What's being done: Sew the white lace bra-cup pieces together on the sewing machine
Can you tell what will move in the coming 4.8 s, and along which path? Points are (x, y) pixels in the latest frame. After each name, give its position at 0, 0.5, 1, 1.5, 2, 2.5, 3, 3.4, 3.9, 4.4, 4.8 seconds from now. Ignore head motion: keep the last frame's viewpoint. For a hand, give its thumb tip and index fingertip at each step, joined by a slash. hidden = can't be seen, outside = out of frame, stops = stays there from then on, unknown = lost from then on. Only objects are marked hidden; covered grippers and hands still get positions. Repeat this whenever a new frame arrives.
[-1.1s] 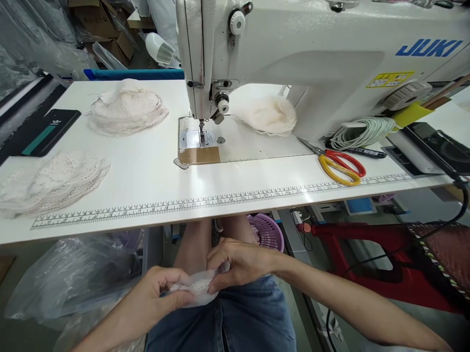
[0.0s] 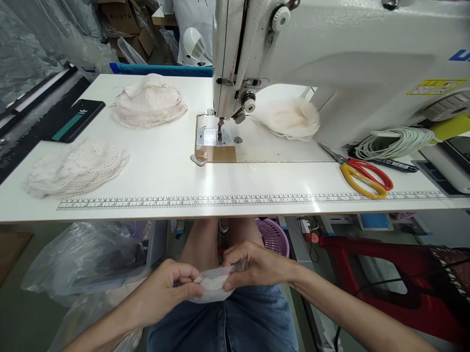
white lace and mesh bra-cup piece: (211, 285) (211, 284) (207, 287) (206, 286) (193, 282) (184, 265) (196, 281) (200, 282) (198, 287) (199, 285) (201, 282)
left hand: (208, 288)/(204, 300) (208, 284)/(204, 295) (209, 302)/(205, 301) (200, 293)/(193, 301) (193, 278)/(177, 291) (172, 256)/(170, 268) (195, 274)/(183, 296) (193, 303)/(183, 303) (189, 293)/(189, 309) (186, 300)/(191, 307) (197, 289)/(181, 297)
right hand: (226, 296)/(226, 288) (223, 293)/(222, 288) (219, 294)/(223, 291) (226, 302)/(227, 286) (215, 273)/(213, 267) (189, 270)/(187, 276) (204, 292)/(203, 284) (211, 281)/(207, 277) stops

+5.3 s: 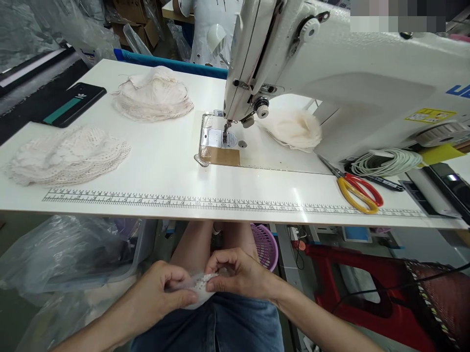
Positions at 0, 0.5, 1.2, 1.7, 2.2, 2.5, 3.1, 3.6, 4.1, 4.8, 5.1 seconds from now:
left hand: (195, 294)/(175, 302) (192, 291)/(172, 305) (190, 296)/(171, 306) (191, 295)/(173, 305) (190, 291)/(169, 301) (188, 296)/(173, 304) (191, 299)/(171, 303) (189, 297)/(162, 296) (187, 300)/(181, 312) (181, 302)/(168, 315) (182, 307)/(174, 318)
right hand: (206, 291)/(207, 282) (201, 298)/(204, 291) (200, 300)/(201, 295) (199, 292)/(201, 293) (198, 299)/(199, 292) (195, 295)/(203, 291) (195, 301)/(203, 290) (199, 295)/(204, 289) (209, 282)/(214, 278) (202, 294)/(203, 284) (202, 296)/(204, 286)

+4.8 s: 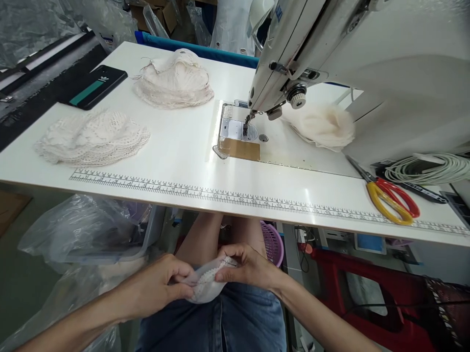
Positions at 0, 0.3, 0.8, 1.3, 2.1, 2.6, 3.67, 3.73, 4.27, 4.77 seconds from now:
white lace and mesh bra-cup piece: (207, 282) (207, 283) (210, 284) (210, 276) (209, 282) (208, 281) (239, 244) (252, 250) (245, 278) (237, 278)
left hand: (194, 290)/(182, 300) (196, 295)/(188, 304) (204, 291)/(193, 301) (209, 285)/(185, 289) (205, 284)/(189, 295) (204, 284)/(187, 296) (155, 84)/(153, 102) (164, 93)/(161, 98) (251, 264)/(239, 269) (252, 276)/(238, 285)
right hand: (217, 285)/(216, 276) (216, 288)/(217, 278) (219, 291)/(218, 280) (217, 286)/(216, 278) (218, 292)/(221, 274) (225, 290)/(227, 272) (260, 239)/(253, 231) (259, 236)/(253, 231) (259, 262)/(258, 264) (267, 266)/(258, 271)

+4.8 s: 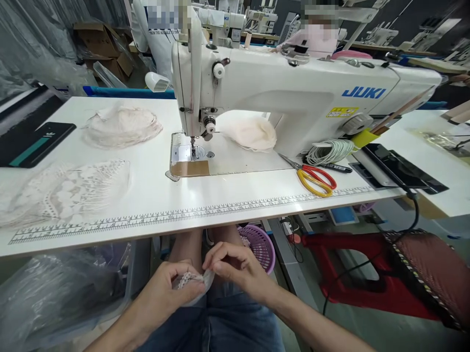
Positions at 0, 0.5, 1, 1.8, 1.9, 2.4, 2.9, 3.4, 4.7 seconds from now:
white lace and mesh bra-cup piece: (194, 286) (198, 293) (201, 296) (203, 294) (203, 293) (201, 288) (203, 290) (205, 290) (189, 291)
left hand: (210, 281)/(201, 295) (218, 282)/(201, 295) (222, 286)/(205, 300) (221, 294)/(214, 297) (219, 291)/(214, 295) (218, 289)/(212, 296) (219, 291)/(212, 300) (216, 292)/(211, 306) (184, 311)/(183, 306)
right hand: (213, 266)/(212, 274) (252, 261)/(243, 265) (218, 279)/(216, 285) (216, 282)/(217, 280) (218, 281)/(217, 283) (216, 281)/(216, 282) (216, 277)/(216, 281) (215, 279)/(220, 281) (194, 290)/(203, 290)

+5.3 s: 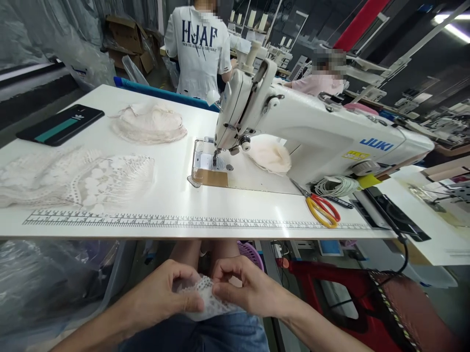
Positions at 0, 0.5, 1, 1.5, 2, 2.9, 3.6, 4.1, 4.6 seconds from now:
white lace and mesh bra-cup piece: (207, 298) (188, 228) (209, 183) (208, 177) (213, 175) (210, 177) (216, 176) (207, 203) (212, 216)
white floral lace panel: (109, 183) (109, 183) (109, 183) (109, 183) (109, 183) (109, 183) (109, 183) (109, 183) (131, 188)
left hand: (208, 299)/(200, 300) (210, 201)/(192, 204) (211, 169)/(204, 164) unknown
right hand: (213, 290)/(219, 295) (217, 204)/(222, 213) (232, 165)/(227, 172) (227, 172)/(224, 175) (227, 173)/(222, 176) (230, 173)/(221, 167) (231, 167)/(229, 170) (214, 182)/(216, 179) unknown

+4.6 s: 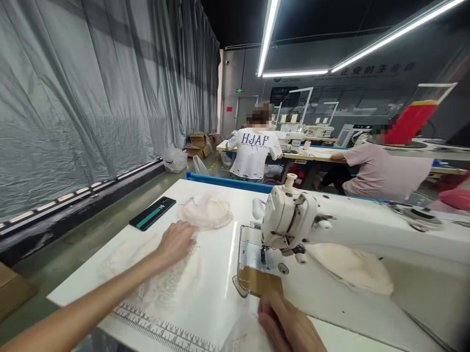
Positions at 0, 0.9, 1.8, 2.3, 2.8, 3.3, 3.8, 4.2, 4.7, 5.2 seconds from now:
left hand: (193, 243)/(199, 236) outside outside outside outside outside outside outside outside outside

